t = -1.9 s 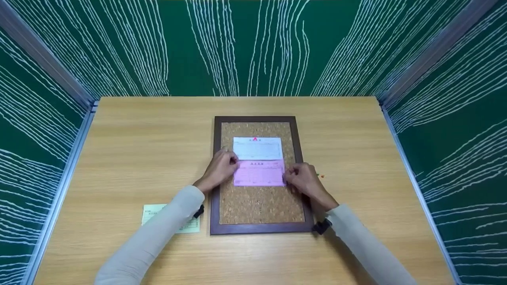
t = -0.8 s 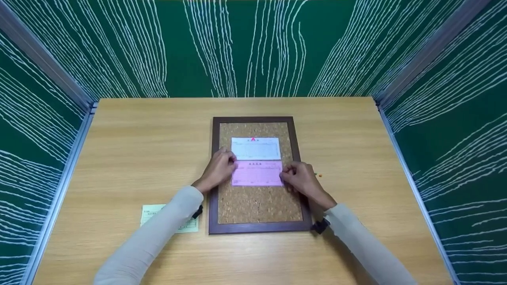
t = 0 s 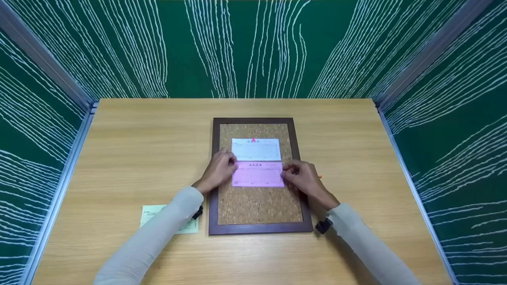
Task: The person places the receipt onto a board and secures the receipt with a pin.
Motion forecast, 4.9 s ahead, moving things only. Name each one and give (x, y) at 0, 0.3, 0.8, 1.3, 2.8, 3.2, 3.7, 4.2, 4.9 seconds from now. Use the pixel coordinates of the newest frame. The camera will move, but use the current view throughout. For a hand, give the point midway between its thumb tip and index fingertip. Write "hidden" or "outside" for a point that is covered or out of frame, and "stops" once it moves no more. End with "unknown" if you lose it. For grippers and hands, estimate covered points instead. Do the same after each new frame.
right hand: (293, 171) (292, 171) (292, 163) (296, 161) (302, 163) (304, 163) (310, 164) (317, 165) (319, 166)

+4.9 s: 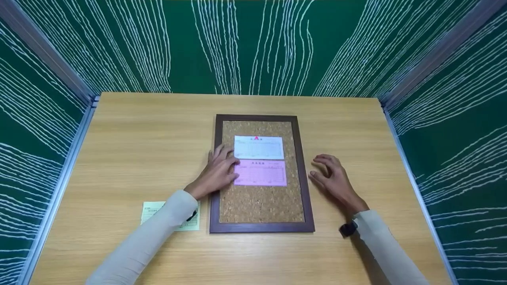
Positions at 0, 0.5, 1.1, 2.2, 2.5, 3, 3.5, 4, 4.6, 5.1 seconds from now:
right hand: (322, 165) (324, 166) (329, 169) (330, 174) (333, 174) (334, 175) (334, 175) (335, 174) (336, 171) (331, 165)

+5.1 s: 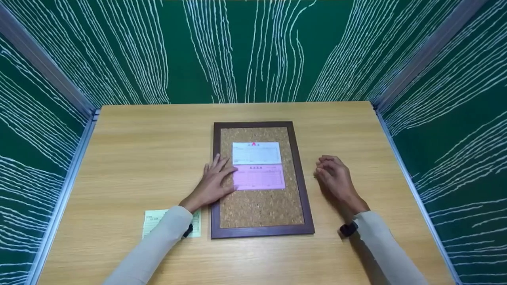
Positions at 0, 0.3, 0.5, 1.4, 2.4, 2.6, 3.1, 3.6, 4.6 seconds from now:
right hand: (327, 167) (322, 164) (319, 163) (302, 160) (287, 162) (285, 162) (280, 163) (275, 165) (268, 164)

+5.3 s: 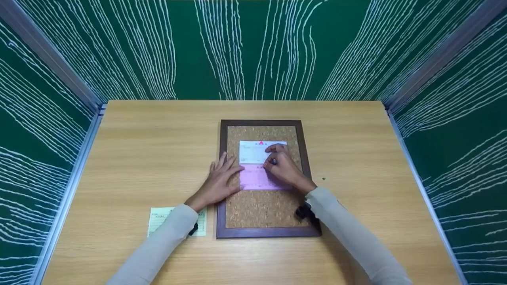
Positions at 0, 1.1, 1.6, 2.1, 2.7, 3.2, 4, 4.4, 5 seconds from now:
right hand: (275, 164) (278, 164) (277, 163) (276, 163) (275, 164) (275, 165) (285, 152) (298, 148) (307, 151)

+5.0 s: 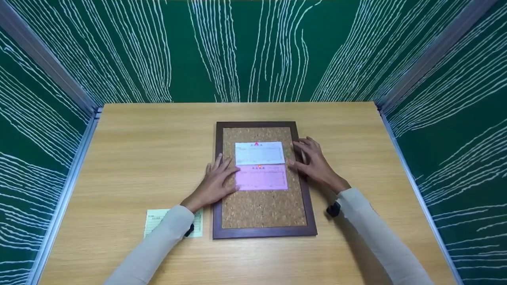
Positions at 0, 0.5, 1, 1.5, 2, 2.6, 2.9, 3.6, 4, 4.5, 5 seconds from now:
left hand: (250, 176) (251, 176) (250, 176) (249, 175) (239, 172) (228, 176) (216, 180) (195, 189) (187, 194) (176, 201) (166, 207)

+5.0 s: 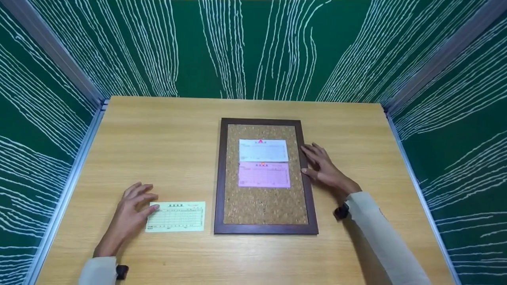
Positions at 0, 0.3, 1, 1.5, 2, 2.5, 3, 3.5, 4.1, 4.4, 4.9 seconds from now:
light green receipt: (176, 217) (176, 217) (176, 209) (173, 212) (176, 207) (178, 206) (182, 203) (184, 197) (187, 192) (192, 192) (200, 192)
left hand: (169, 200) (165, 203) (161, 204) (162, 199) (165, 194) (165, 193) (170, 190) (171, 186) (172, 182) (176, 183) (185, 181)

